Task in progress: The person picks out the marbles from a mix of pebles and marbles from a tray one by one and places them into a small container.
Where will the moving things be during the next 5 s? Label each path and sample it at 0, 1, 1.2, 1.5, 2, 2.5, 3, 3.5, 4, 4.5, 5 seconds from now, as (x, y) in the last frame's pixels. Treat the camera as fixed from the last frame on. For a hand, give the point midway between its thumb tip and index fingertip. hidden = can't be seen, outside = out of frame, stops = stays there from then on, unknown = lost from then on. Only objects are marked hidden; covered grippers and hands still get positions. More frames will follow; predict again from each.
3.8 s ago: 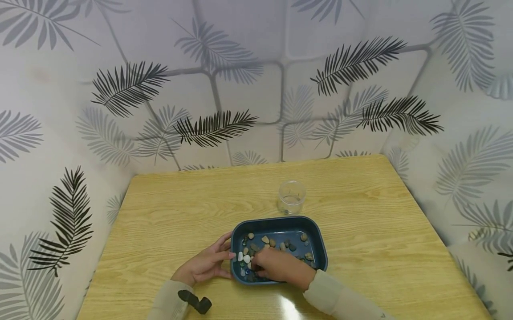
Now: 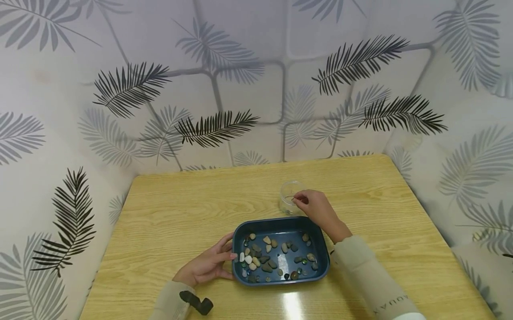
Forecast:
right hand: (292, 197) (295, 197) (291, 200) (283, 210) (263, 243) (252, 254) (250, 259) (249, 262) (249, 263) (249, 262) (252, 252)

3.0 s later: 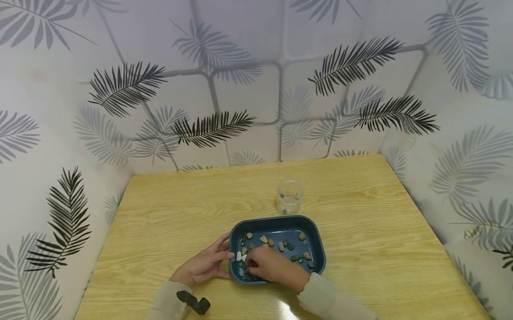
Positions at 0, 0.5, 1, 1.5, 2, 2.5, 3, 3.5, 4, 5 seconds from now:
blue glass marble: (240, 264) hidden hidden hidden (249, 261) (262, 245) (280, 226) (292, 209) (294, 198) (292, 197)
right hand: (249, 260) (247, 263) (248, 264) (248, 263) (250, 253) (262, 238) (279, 222) (290, 206) (292, 196) (290, 195)

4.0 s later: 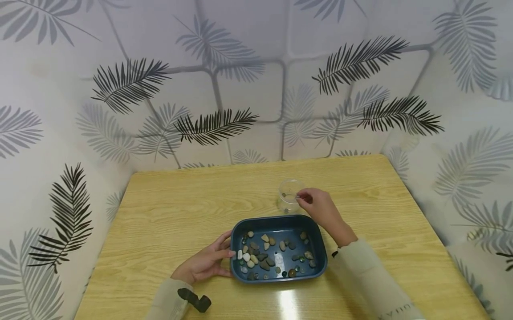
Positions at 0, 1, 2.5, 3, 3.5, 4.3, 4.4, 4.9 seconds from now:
right hand: (295, 195) (292, 195) (286, 211) (273, 227) (264, 237) (249, 248) (248, 249) (244, 253)

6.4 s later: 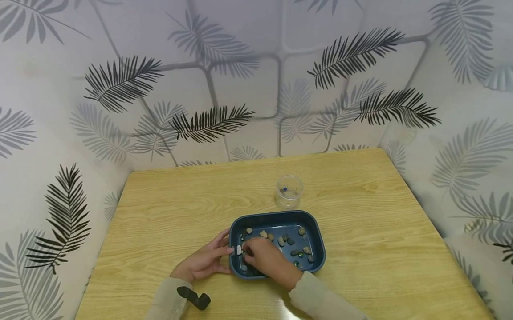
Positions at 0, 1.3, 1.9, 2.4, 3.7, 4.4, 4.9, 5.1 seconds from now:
green glass marble: hidden (293, 205) (290, 189) (291, 183) (294, 179) (285, 192) stops
right hand: (246, 247) (291, 202) (289, 188) (289, 183) (293, 179) (289, 186) (286, 198) (283, 204)

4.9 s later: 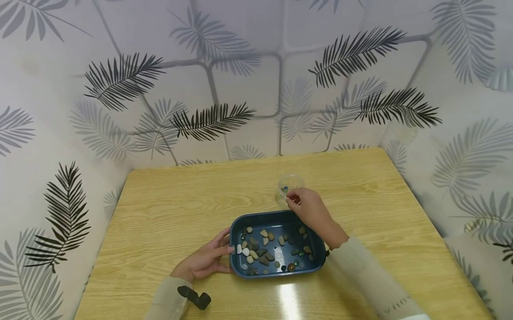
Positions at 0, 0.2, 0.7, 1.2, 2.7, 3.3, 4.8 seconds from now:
right hand: (286, 197) (283, 202) (274, 219) (264, 230) (244, 232) (243, 235) (251, 226)

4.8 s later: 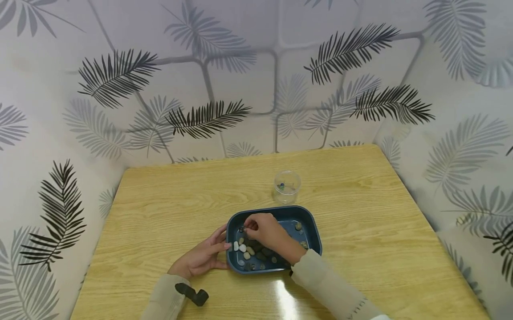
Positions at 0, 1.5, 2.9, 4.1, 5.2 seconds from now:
dark green glass marble: (244, 228) (292, 192) (290, 175) (290, 174) hidden
right hand: (247, 223) (290, 191) (289, 175) (288, 174) (282, 190)

